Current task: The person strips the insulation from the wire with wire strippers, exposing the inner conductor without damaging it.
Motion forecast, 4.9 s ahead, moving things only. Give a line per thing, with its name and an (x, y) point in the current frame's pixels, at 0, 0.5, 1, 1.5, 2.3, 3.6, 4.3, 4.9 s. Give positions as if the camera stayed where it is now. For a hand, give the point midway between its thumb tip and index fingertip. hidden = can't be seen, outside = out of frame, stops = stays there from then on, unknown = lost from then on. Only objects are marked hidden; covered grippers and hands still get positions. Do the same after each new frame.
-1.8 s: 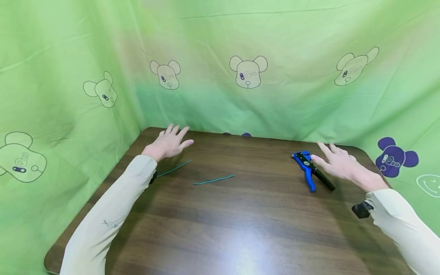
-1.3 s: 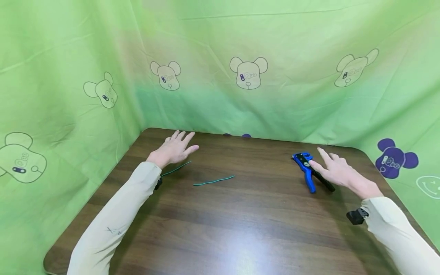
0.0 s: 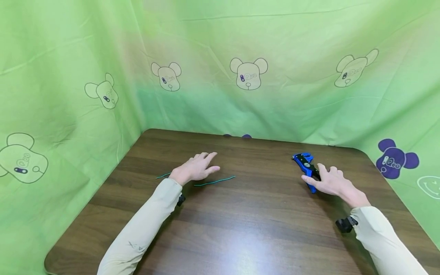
blue and black wire stripper: (309, 167) (309, 167) (308, 167) (308, 167) (310, 167) (308, 163) (302, 147) (297, 143)
short green wire: (215, 182) (215, 182) (215, 182) (216, 181) (217, 180) (224, 168) (224, 161) (226, 158)
left hand: (230, 160) (234, 171) (234, 179) (233, 180) (232, 179) (238, 166) (242, 160) (243, 157)
right hand: (324, 170) (322, 175) (324, 177) (324, 178) (325, 174) (329, 171) (313, 158) (305, 157)

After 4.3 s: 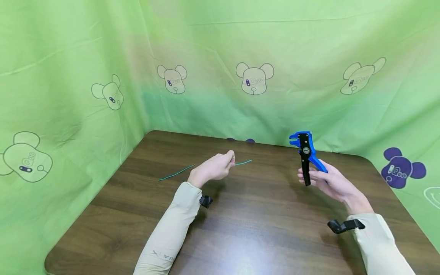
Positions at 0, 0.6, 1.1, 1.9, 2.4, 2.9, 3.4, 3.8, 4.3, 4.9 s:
blue and black wire stripper: (307, 154) (303, 149) (294, 153) (286, 157) (283, 160) (279, 162) (273, 158) (273, 159) stops
short green wire: (228, 166) (230, 163) (230, 158) (232, 154) (230, 150) (232, 148) (228, 145) stops
left hand: (245, 165) (247, 162) (248, 157) (252, 154) (250, 150) (251, 149) (247, 145) stops
right hand: (318, 165) (310, 164) (298, 165) (290, 170) (286, 177) (282, 179) (276, 175) (277, 176) (277, 178) (276, 181)

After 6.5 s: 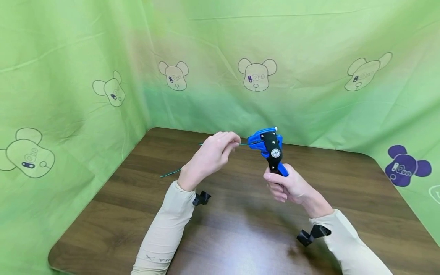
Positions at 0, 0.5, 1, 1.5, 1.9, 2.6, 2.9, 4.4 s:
blue and black wire stripper: (274, 154) (277, 154) (279, 154) (280, 154) (281, 153) (283, 153) (282, 153) (303, 145)
right hand: (281, 180) (285, 181) (287, 180) (288, 180) (290, 179) (292, 179) (292, 179) (308, 171)

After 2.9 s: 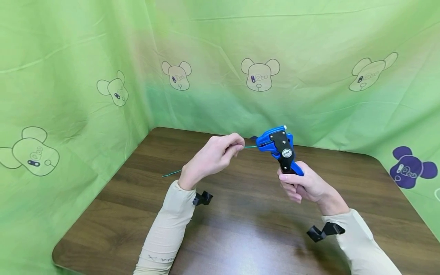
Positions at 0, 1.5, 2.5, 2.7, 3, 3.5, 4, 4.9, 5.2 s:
blue and black wire stripper: (285, 154) (306, 146) (365, 144) (368, 146) (364, 148) (353, 146) (338, 147) (318, 148) (313, 148)
short green wire: (236, 147) (229, 144) (226, 148) (229, 152) (233, 158) (236, 167) (237, 173) (236, 181) (236, 182)
left hand: (254, 150) (245, 145) (245, 149) (247, 152) (250, 158) (253, 167) (253, 173) (250, 181) (249, 183)
right hand: (295, 179) (311, 171) (354, 162) (360, 162) (362, 161) (354, 158) (341, 160) (325, 157) (318, 156)

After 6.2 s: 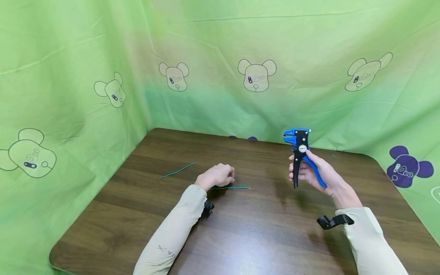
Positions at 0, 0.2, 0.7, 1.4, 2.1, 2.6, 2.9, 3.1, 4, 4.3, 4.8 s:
blue and black wire stripper: (302, 152) (300, 154) (299, 156) (301, 158) (299, 159) (298, 160) (298, 160) (298, 160) (295, 161) stops
short green wire: (179, 170) (179, 170) (179, 170) (179, 170) (179, 170) (179, 170) (179, 169) (179, 169) (189, 163) (193, 159) (197, 156)
left hand: (244, 181) (243, 179) (236, 170) (216, 162) (204, 162) (200, 167) (200, 167) (199, 168) (209, 159) (212, 156) (217, 153)
right hand: (310, 155) (306, 159) (303, 161) (303, 164) (301, 166) (299, 170) (300, 169) (299, 170) (297, 171) stops

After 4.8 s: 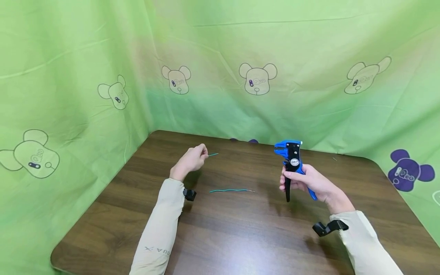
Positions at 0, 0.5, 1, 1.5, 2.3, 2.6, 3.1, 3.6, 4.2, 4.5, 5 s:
blue and black wire stripper: (294, 164) (292, 165) (288, 166) (283, 168) (277, 171) (276, 173) stops
short green wire: (198, 157) (207, 158) (214, 158) (220, 156) (226, 157) (229, 157) (232, 157) (234, 159) stops
left hand: (219, 156) (228, 156) (236, 156) (242, 156) (249, 157) (251, 158) (254, 158) (256, 160) stops
right hand: (296, 174) (294, 175) (290, 176) (285, 178) (279, 182) (278, 183) (277, 185) (276, 187) stops

